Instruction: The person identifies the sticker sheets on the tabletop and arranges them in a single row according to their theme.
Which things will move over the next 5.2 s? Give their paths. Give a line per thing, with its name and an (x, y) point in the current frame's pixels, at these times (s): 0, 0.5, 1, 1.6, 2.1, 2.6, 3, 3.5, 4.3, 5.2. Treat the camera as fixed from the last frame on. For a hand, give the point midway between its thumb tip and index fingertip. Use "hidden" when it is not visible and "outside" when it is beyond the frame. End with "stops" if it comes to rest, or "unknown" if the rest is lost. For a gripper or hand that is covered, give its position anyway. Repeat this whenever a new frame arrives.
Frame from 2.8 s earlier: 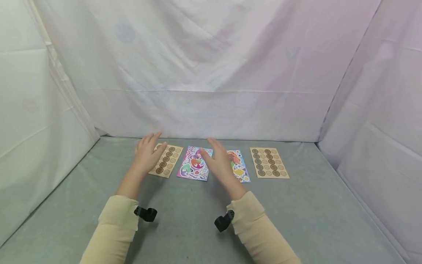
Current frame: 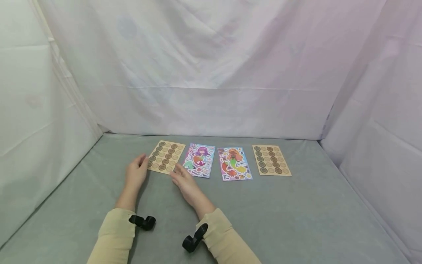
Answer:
left hand: (143, 156) (144, 157) (143, 157) (142, 157) (141, 157) (139, 157) (140, 156) (142, 153) (147, 151) (152, 153)
right hand: (173, 168) (173, 168) (175, 168) (176, 167) (175, 168) (175, 169) (178, 168) (179, 166) (183, 162) (184, 159)

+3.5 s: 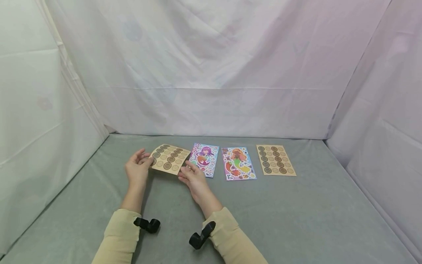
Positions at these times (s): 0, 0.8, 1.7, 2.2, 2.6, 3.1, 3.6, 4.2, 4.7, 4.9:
tan sheet of round brown stickers: (170, 158) (175, 157) (178, 157) (176, 157) (174, 154) (171, 154) (167, 159) (170, 165) (169, 169) (168, 170)
left hand: (147, 153) (152, 151) (157, 153) (156, 154) (154, 151) (154, 149) (151, 150) (153, 158) (152, 162) (150, 165)
right hand: (183, 166) (187, 162) (188, 159) (189, 158) (188, 157) (187, 157) (185, 160) (188, 167) (187, 172) (186, 173)

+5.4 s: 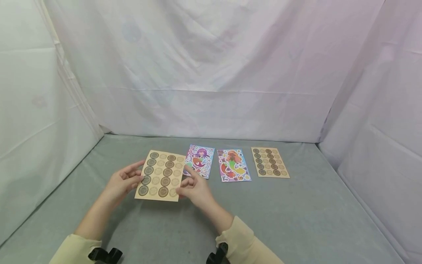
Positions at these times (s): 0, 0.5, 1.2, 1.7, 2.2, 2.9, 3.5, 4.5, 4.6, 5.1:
tan sheet of round brown stickers: (161, 175) (159, 179) (155, 187) (154, 192) (152, 196) (150, 201) (149, 203) stops
left hand: (143, 170) (142, 175) (137, 181) (135, 184) (134, 189) (132, 193) (133, 197) stops
right hand: (179, 178) (177, 183) (172, 190) (170, 195) (169, 199) (168, 203) (167, 207) stops

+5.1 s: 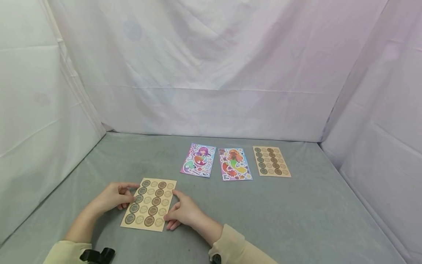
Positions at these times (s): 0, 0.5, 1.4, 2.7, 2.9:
left hand: (137, 194) (138, 194) (139, 190) (158, 159) (161, 156)
right hand: (166, 206) (166, 206) (167, 203) (186, 178) (191, 173)

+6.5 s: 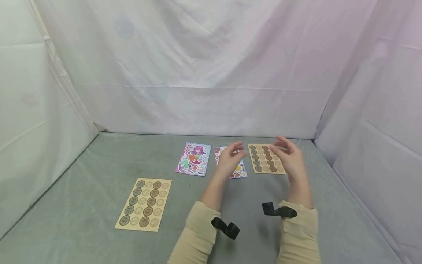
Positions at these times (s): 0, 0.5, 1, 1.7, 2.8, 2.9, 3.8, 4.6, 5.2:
left hand: (247, 147) (259, 153) (260, 158) (264, 165) (260, 166) (260, 166) (257, 166) (259, 169) (259, 170)
right hand: (276, 140) (283, 144) (283, 148) (282, 155) (285, 162) (285, 162) (287, 162) (289, 164) (289, 167)

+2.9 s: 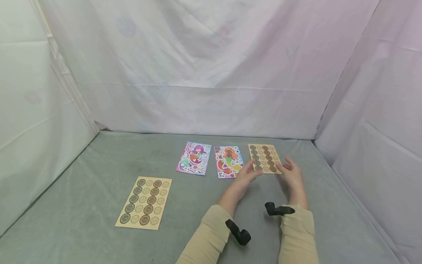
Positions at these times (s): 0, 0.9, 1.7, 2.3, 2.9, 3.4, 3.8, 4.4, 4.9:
left hand: (260, 166) (258, 165) (259, 168) (259, 170) (258, 170) (258, 168) (257, 165) (256, 160) (254, 156)

